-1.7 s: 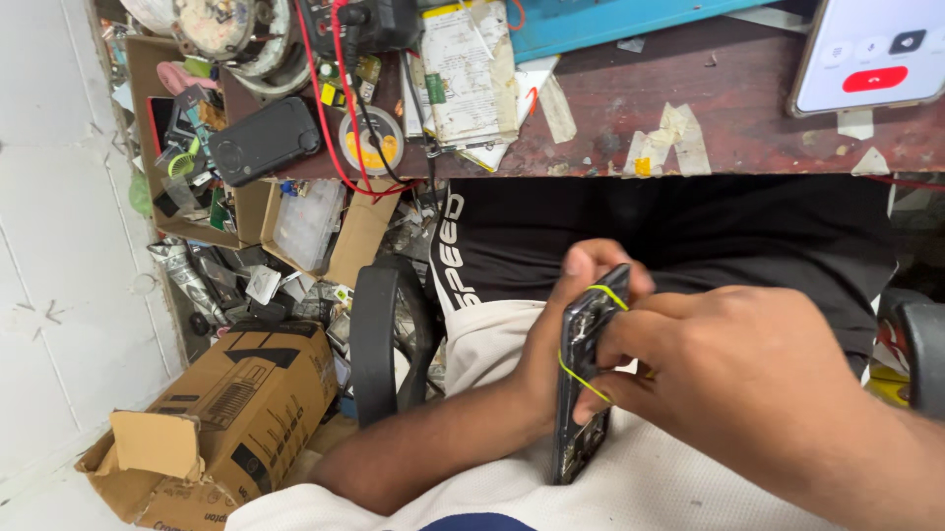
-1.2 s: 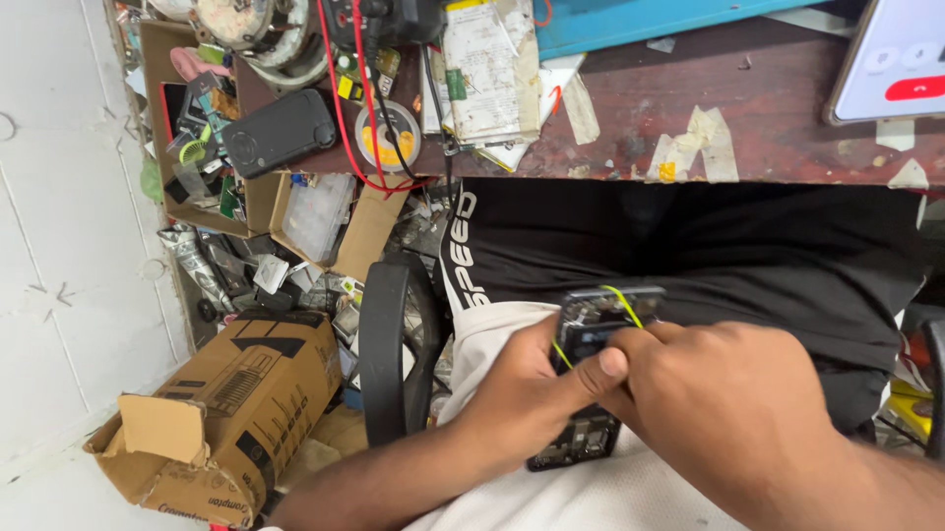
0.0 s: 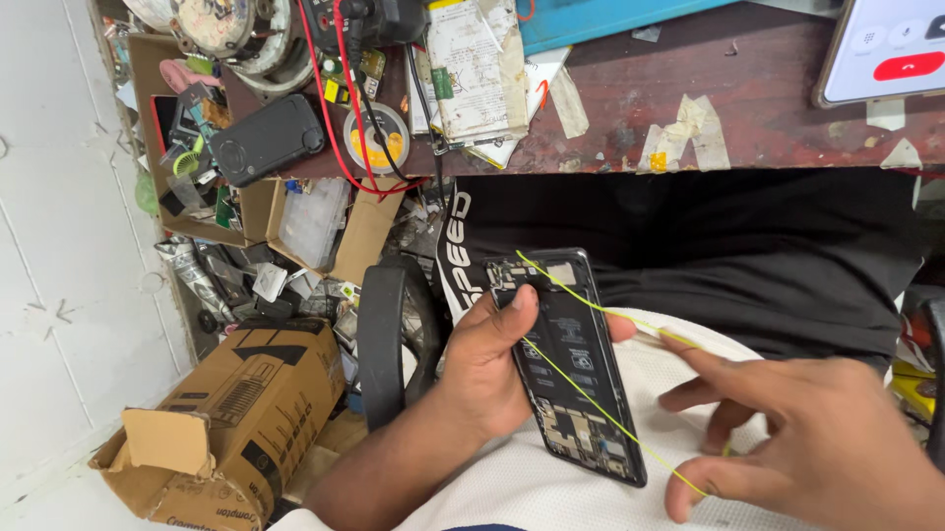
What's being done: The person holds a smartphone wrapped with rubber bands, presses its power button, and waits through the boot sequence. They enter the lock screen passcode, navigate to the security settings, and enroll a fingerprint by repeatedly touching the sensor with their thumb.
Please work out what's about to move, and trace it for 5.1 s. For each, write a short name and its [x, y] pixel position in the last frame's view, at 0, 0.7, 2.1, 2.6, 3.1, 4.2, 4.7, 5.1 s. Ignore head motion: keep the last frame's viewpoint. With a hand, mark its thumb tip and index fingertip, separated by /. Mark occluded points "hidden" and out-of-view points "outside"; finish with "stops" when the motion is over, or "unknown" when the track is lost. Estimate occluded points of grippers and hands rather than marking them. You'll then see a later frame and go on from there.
black smartphone with open back: [570, 366] [600, 365] [589, 371] [609, 372] [587, 373] [599, 342] [598, 347] [612, 316]
yellow-green rubber band: [605, 369] [606, 371] [584, 367] [610, 378] [627, 380] [582, 309] [577, 321] [603, 314]
left hand: [521, 285]/[584, 296] [549, 331]/[571, 247] [582, 426]/[639, 254] [668, 420]/[662, 344] [619, 388]/[615, 372] [585, 311]/[597, 308] [592, 325]/[604, 294] [643, 340]/[650, 306]
right hand: [672, 479]/[663, 331] [617, 496]/[646, 444] [643, 484]/[652, 352] [643, 436]/[665, 339] [694, 484]/[756, 388] [660, 470]/[802, 351] [656, 489]/[819, 409] [693, 414]/[681, 308]

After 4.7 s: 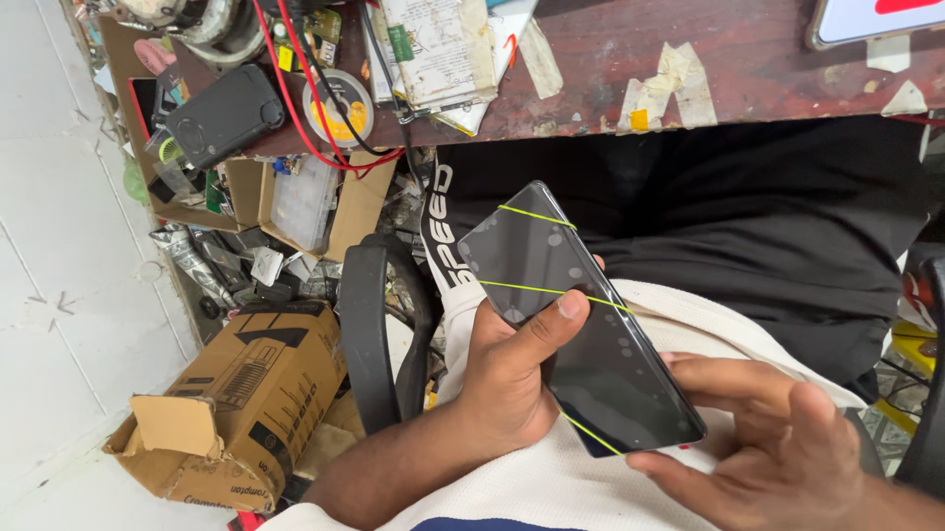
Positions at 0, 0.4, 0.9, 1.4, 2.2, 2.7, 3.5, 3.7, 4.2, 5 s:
black smartphone with open back: [580, 322] [595, 289] [719, 263] [744, 277] [707, 382] [682, 374] [672, 395] [673, 396] [676, 410] [656, 398]
yellow-green rubber band: [558, 295] [586, 287] [725, 271] [747, 288] [668, 351] [667, 330] [652, 357] [653, 356] [659, 377] [634, 365]
left hand: [573, 300]/[586, 266] [626, 312]/[632, 277] [757, 402]/[700, 241] [737, 389]/[716, 276] [675, 392]/[670, 382] [639, 376]/[640, 383] [595, 390]/[621, 402] [590, 390]/[621, 404] [628, 414]/[625, 371] [609, 405]/[629, 390]
right hand: [645, 462]/[806, 378] [681, 386]/[669, 277] [759, 332]/[707, 275] [771, 331]/[722, 264] [780, 377]/[687, 376] [749, 393]/[670, 343] [751, 428]/[680, 371] [744, 422]/[675, 362] [773, 440]/[709, 375] [731, 417]/[656, 370]

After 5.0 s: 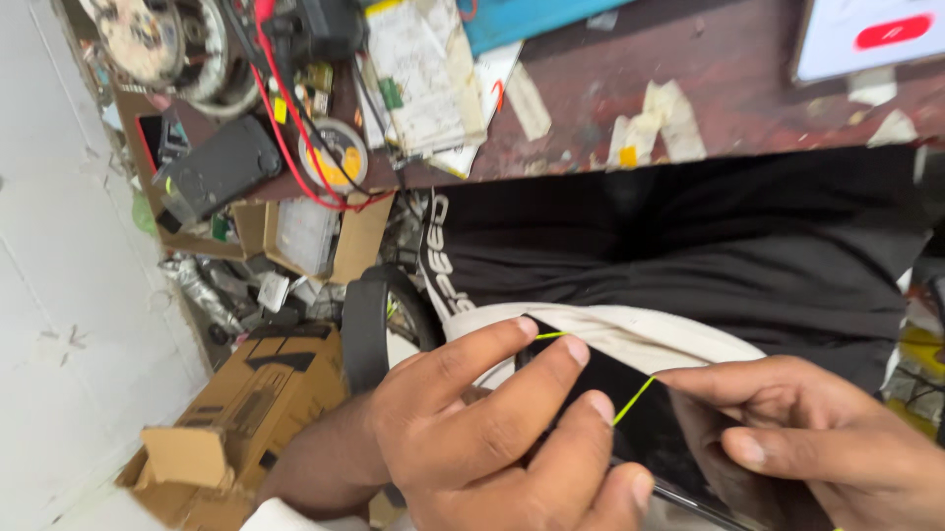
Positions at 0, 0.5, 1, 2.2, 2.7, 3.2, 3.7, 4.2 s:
black smartphone with open back: [657, 434] [650, 333] [558, 212] [590, 155] [569, 142] [545, 127] [526, 115] [579, 225]
yellow-green rubber band: [633, 400] [617, 300] [555, 196] [587, 161] [577, 142] [566, 121] [558, 104] [577, 208]
left hand: [607, 453]/[626, 439] [626, 383]/[576, 346] [522, 248]/[546, 180] [546, 138]/[591, 103] unknown
right hand: [736, 446]/[658, 396] [703, 347]/[643, 308] [587, 311]/[641, 200] unknown

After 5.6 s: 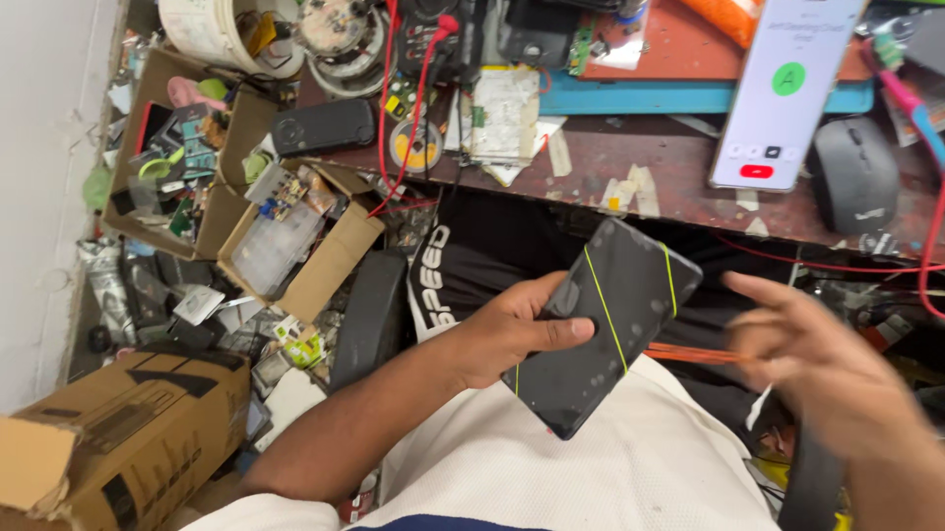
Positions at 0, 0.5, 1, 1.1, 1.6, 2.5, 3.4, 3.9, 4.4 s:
black smartphone with open back: [602, 324] [641, 253] [620, 141] [626, 146] [632, 178] [641, 220] [607, 286] [608, 309] [613, 264]
yellow-green rubber band: [605, 310] [646, 232] [617, 121] [624, 126] [628, 162] [641, 217] [593, 286] [592, 311] [583, 271]
orange rubber band: [694, 354] [690, 322] [726, 253] [708, 256] [670, 255] [659, 278] [693, 336] [605, 336] [618, 295]
left hand: [585, 324]/[609, 299] [628, 256]/[640, 230] [631, 149]/[618, 112] [641, 157]/[624, 120] [655, 194]/[602, 140] [660, 333]/[611, 188] [528, 359]/[627, 342] [531, 380]/[618, 382] [616, 349]/[567, 191]
right hand: [753, 379]/[729, 303] [734, 330]/[705, 326] [669, 300]/[727, 213] [628, 317]/[727, 194] [605, 307]/[685, 198] [645, 294]/[677, 260] [772, 338]/[796, 280] [672, 384]/[639, 331] [614, 315]/[626, 304]

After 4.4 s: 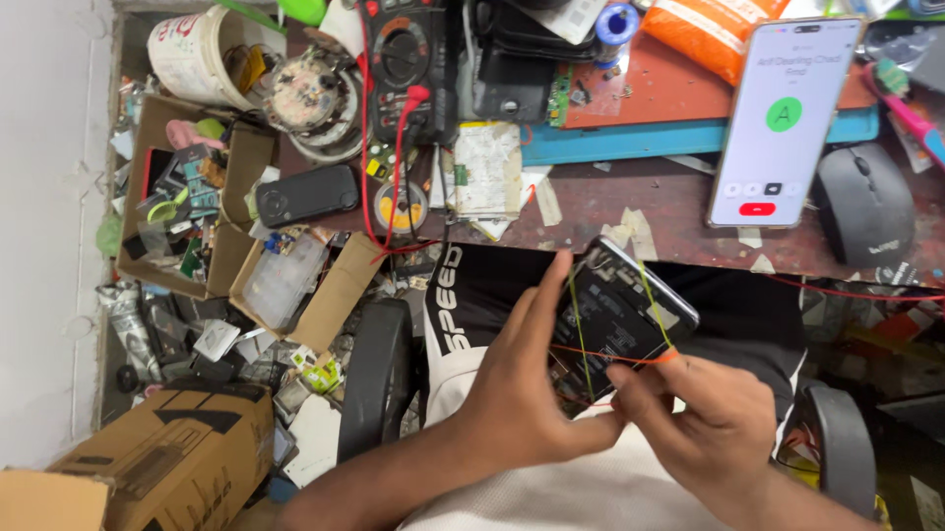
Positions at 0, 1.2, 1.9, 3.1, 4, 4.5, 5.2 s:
black smartphone with open back: [613, 324] [603, 400] [616, 357] [631, 415] [632, 389] [655, 386] [702, 451]
yellow-green rubber band: [582, 333] [603, 399] [619, 354] [642, 415] [645, 391] [679, 391] [681, 434]
orange rubber band: [620, 358] [643, 402] [635, 360] [648, 402] [636, 371] [685, 378] [696, 456]
left hand: [622, 418]/[558, 255] [543, 463]/[635, 418] [631, 384]/[611, 346] [630, 458]/[603, 399] [647, 438]/[613, 372] [617, 400]/[612, 353] [650, 450]/[666, 435]
right hand: [619, 376]/[630, 364] [688, 386]/[693, 309] [680, 370]/[693, 320] [729, 438]/[689, 372] [706, 388]/[693, 354] [728, 404]/[730, 363] [746, 495]/[769, 442]

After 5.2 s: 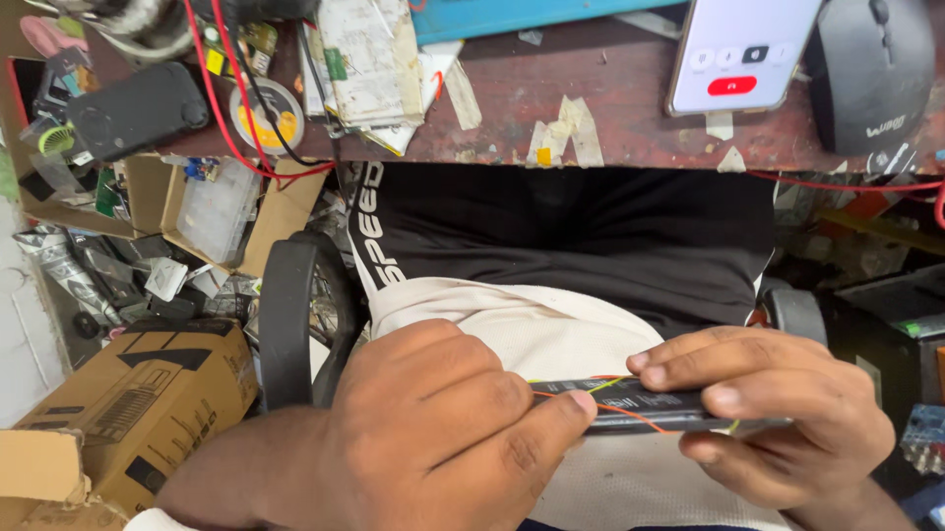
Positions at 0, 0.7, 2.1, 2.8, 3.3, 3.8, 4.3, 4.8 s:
black smartphone with open back: [628, 406] [573, 434] [554, 434] [574, 429] [578, 423] [619, 412] [606, 282] [623, 252]
yellow-green rubber band: [605, 386] [561, 416] [541, 420] hidden hidden hidden [620, 299] [623, 288]
orange rubber band: [620, 412] [585, 434] [571, 440] [590, 430] [591, 421] [622, 409] [608, 281] [628, 244]
left hand: [560, 418]/[574, 408] [541, 439]/[542, 424] [522, 448]/[526, 428] [533, 452]/[532, 422] [527, 454]/[533, 418] [564, 427]/[561, 401] [547, 221]/[543, 123] [557, 247]/[573, 190]
right hand: [680, 437]/[709, 384] [619, 458]/[654, 429] [618, 465]/[625, 442] [635, 447]/[626, 443] [626, 433]/[620, 431] [647, 418]/[572, 374] [687, 280]/[559, 286] [692, 238]/[585, 239]

